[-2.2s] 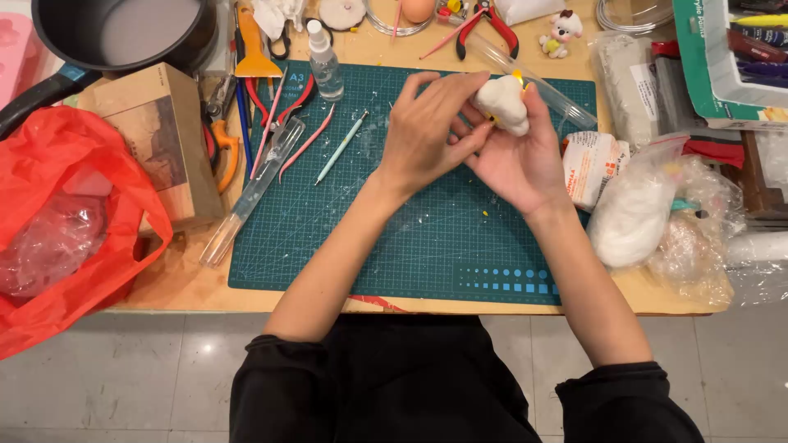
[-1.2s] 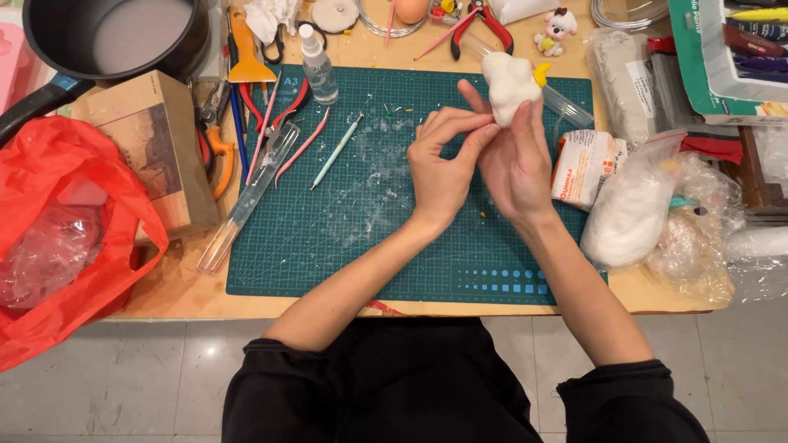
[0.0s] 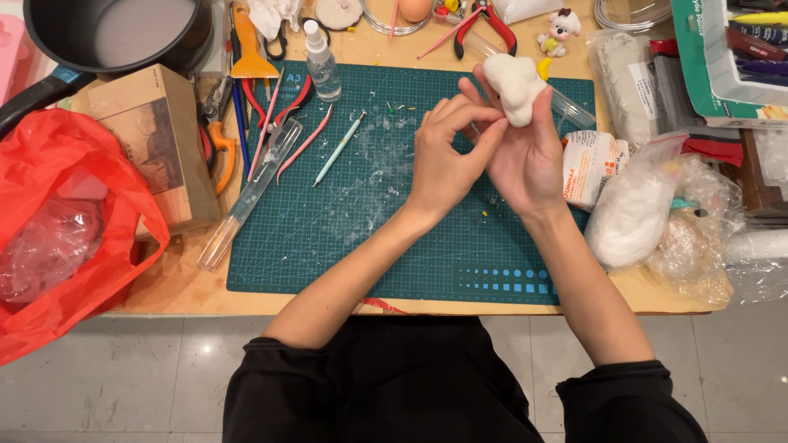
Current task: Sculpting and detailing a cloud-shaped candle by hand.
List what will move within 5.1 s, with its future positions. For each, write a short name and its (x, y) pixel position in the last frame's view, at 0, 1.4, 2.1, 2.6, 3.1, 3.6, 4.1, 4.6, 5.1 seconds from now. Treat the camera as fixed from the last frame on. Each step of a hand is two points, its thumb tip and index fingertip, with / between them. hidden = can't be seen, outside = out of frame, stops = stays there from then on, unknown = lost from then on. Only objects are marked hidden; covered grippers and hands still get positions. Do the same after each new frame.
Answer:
white cloud-shaped candle with yellow moon: (515, 86) (527, 83) (499, 96) (481, 126) (481, 132) (477, 142) (474, 158) (473, 168) (474, 144)
left hand: (505, 127)/(498, 121) (456, 95)/(456, 100) (498, 128)/(491, 72) (474, 104)/(480, 86) (478, 116)/(483, 106) (475, 126)/(476, 119) (467, 137)/(471, 133) (464, 156)/(471, 144) (470, 132)/(471, 113)
right hand: (555, 91)/(499, 62) (562, 86)/(509, 67) (534, 87)/(478, 73) (514, 99)/(472, 86) (501, 107)/(465, 96) (497, 110)/(460, 115) (488, 116)/(447, 139) (482, 125)/(446, 150) (493, 107)/(459, 130)

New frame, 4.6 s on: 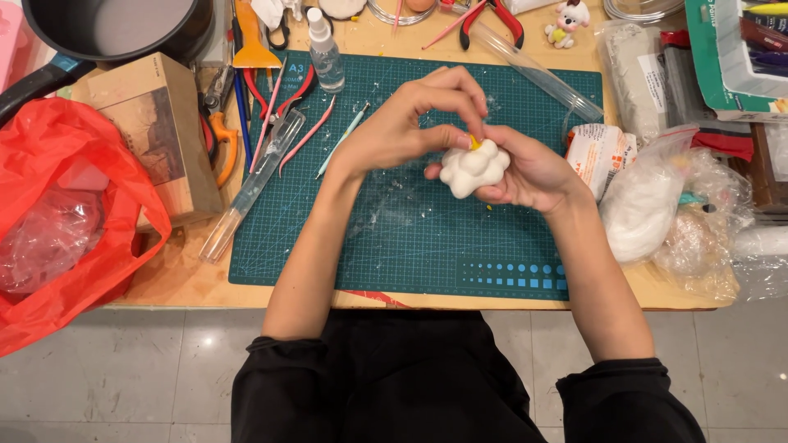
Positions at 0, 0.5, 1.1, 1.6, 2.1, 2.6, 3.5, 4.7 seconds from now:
white cloud-shaped candle with yellow moon: (474, 165) (476, 140) (476, 144) (475, 145) (474, 131) (473, 134) (480, 137) (474, 146)
left hand: (466, 153)/(472, 141) (471, 128)/(472, 109) (467, 134)/(466, 121) (469, 135)/(467, 125) (471, 112)/(474, 102) (475, 120)/(475, 99) (473, 128)/(484, 112) (467, 138)/(471, 125)
right hand: (484, 121)/(447, 146) (495, 103)/(461, 126) (490, 114)/(456, 115) (483, 115)/(456, 112) (493, 107)/(464, 101) (495, 113)/(458, 108) (507, 96)/(461, 111) (487, 112)/(459, 121)

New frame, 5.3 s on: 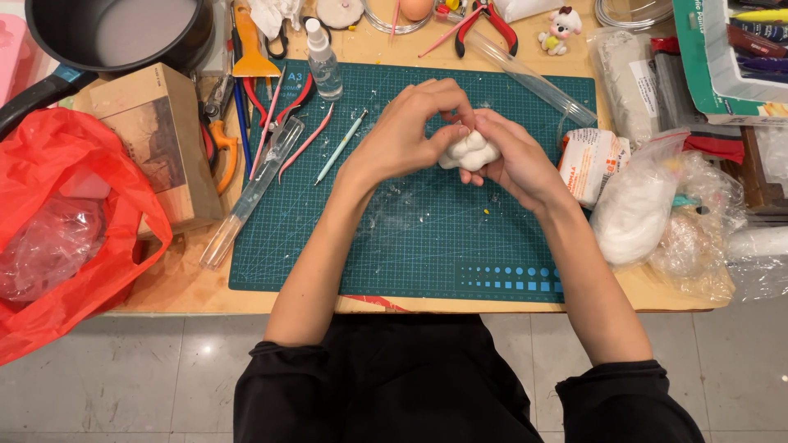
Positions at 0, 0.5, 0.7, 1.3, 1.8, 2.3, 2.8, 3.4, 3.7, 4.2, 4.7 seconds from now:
white cloud-shaped candle with yellow moon: (470, 148) (475, 139) (476, 128) (480, 119) (475, 125) (472, 139) (470, 136) (474, 148) (481, 147) (483, 151) (484, 127)
left hand: (468, 134)/(464, 126) (472, 128)/(462, 119) (471, 121)/(464, 110) (469, 114)/(467, 100) (456, 87)/(467, 76) (473, 117)/(473, 112) (467, 123)/(462, 109) (472, 130)/(472, 116) (478, 127)/(478, 114) (480, 130)/(482, 117) (473, 108)/(475, 91)
right hand: (480, 115)/(457, 125) (486, 111)/(461, 112) (491, 108)/(471, 98) (496, 107)/(482, 83) (504, 99)/(466, 89) (494, 105)/(461, 108) (488, 111)/(460, 106) (492, 111)/(466, 126) (498, 109)/(475, 124) (498, 112)/(477, 129) (510, 100)/(472, 96)

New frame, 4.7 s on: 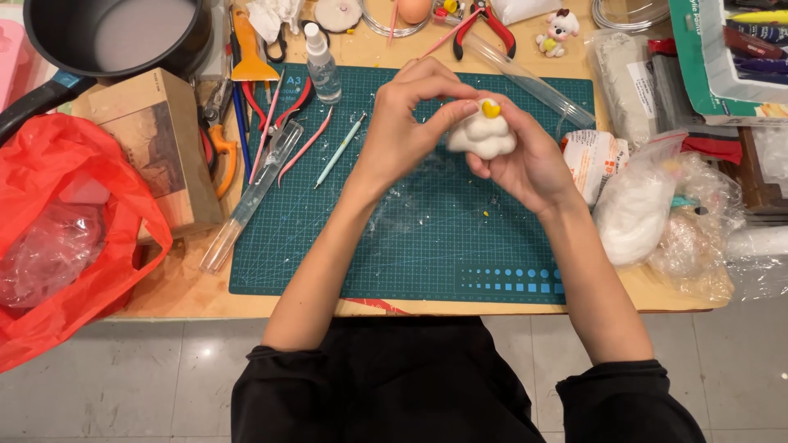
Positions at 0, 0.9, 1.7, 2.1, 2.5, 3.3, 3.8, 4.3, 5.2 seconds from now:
white cloud-shaped candle with yellow moon: (483, 129) (485, 124) (483, 128) (476, 135) (473, 143) (488, 106) (470, 97) (484, 120) (486, 125)
left hand: (472, 110)/(474, 93) (476, 110)/(476, 101) (473, 112)/(476, 103) (471, 114)/(474, 106) (474, 119)/(473, 116) (504, 148)/(495, 67) (497, 128)/(473, 62) (504, 162)/(507, 95) (501, 165)/(506, 102)
right hand: (508, 102)/(471, 98) (499, 109)/(481, 91) (499, 110)/(475, 93) (495, 112)/(466, 101) (494, 114)/(461, 112) (526, 96)/(516, 53) (518, 97)/(511, 79) (516, 110)/(516, 95) (522, 114)/(520, 105)

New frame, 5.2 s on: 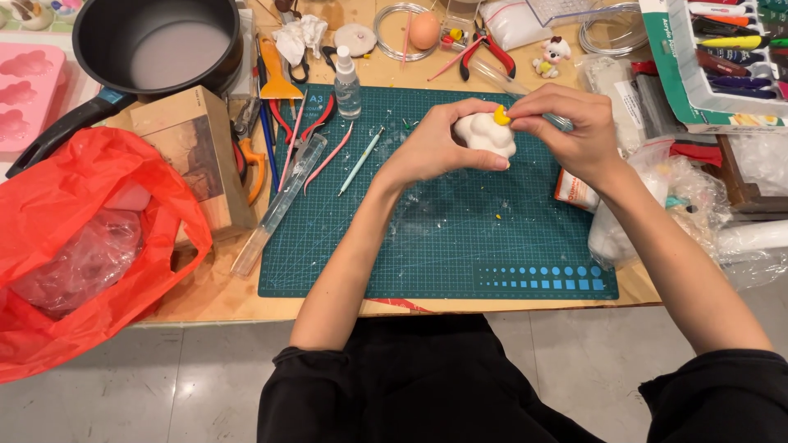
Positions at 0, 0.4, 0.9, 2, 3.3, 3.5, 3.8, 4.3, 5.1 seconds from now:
white cloud-shaped candle with yellow moon: (486, 133) (494, 120) (499, 131) (497, 128) (496, 118) (500, 126) (503, 132) (478, 94) (444, 116)
left hand: (502, 166)/(501, 114) (515, 154)/(501, 88) (515, 169)/(513, 99) (510, 164)/(508, 96) (517, 152)/(507, 78) (520, 163)/(511, 92) (521, 171)/(520, 103) (511, 124)/(483, 64) (441, 95)/(444, 84)
right hand: (517, 123)/(515, 115) (523, 114)/(520, 104) (526, 135)/(516, 114) (521, 129)/(519, 115) (525, 104)/(511, 90) (528, 113)/(510, 105) (529, 122)/(518, 117) (552, 56)/(494, 51) (468, 85)/(434, 89)

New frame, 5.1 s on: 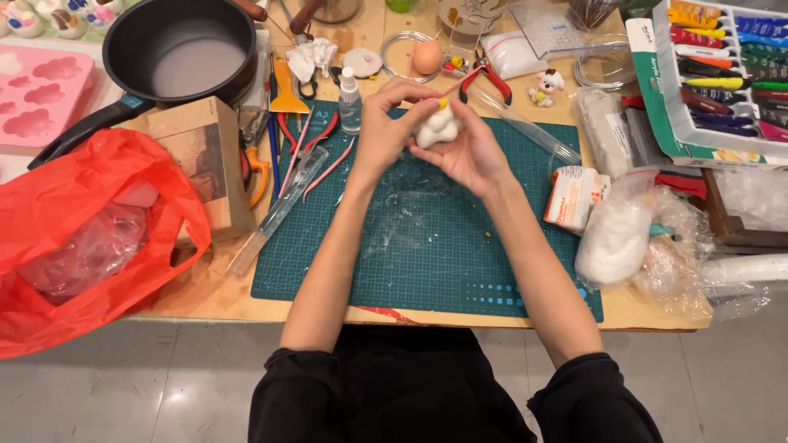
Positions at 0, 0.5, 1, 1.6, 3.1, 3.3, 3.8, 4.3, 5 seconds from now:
white cloud-shaped candle with yellow moon: (437, 124) (438, 122) (446, 118) (445, 120) (438, 138) (439, 139) (437, 136) (444, 124) (434, 143)
left hand: (434, 105)/(437, 95) (432, 102)/(428, 95) (442, 109)/(435, 102) (440, 110)/(435, 102) (429, 123)/(433, 109) (431, 125)/(434, 110) (430, 115)/(436, 103) (439, 115)/(436, 105) (427, 127)/(428, 116)
right hand: (460, 97)/(429, 100) (456, 103)/(426, 110) (459, 101)/(437, 97) (455, 104)/(436, 97) (457, 108)/(422, 124) (455, 110)/(420, 129) (454, 111)/(418, 127) (459, 111)/(444, 97) (449, 116)/(420, 126)

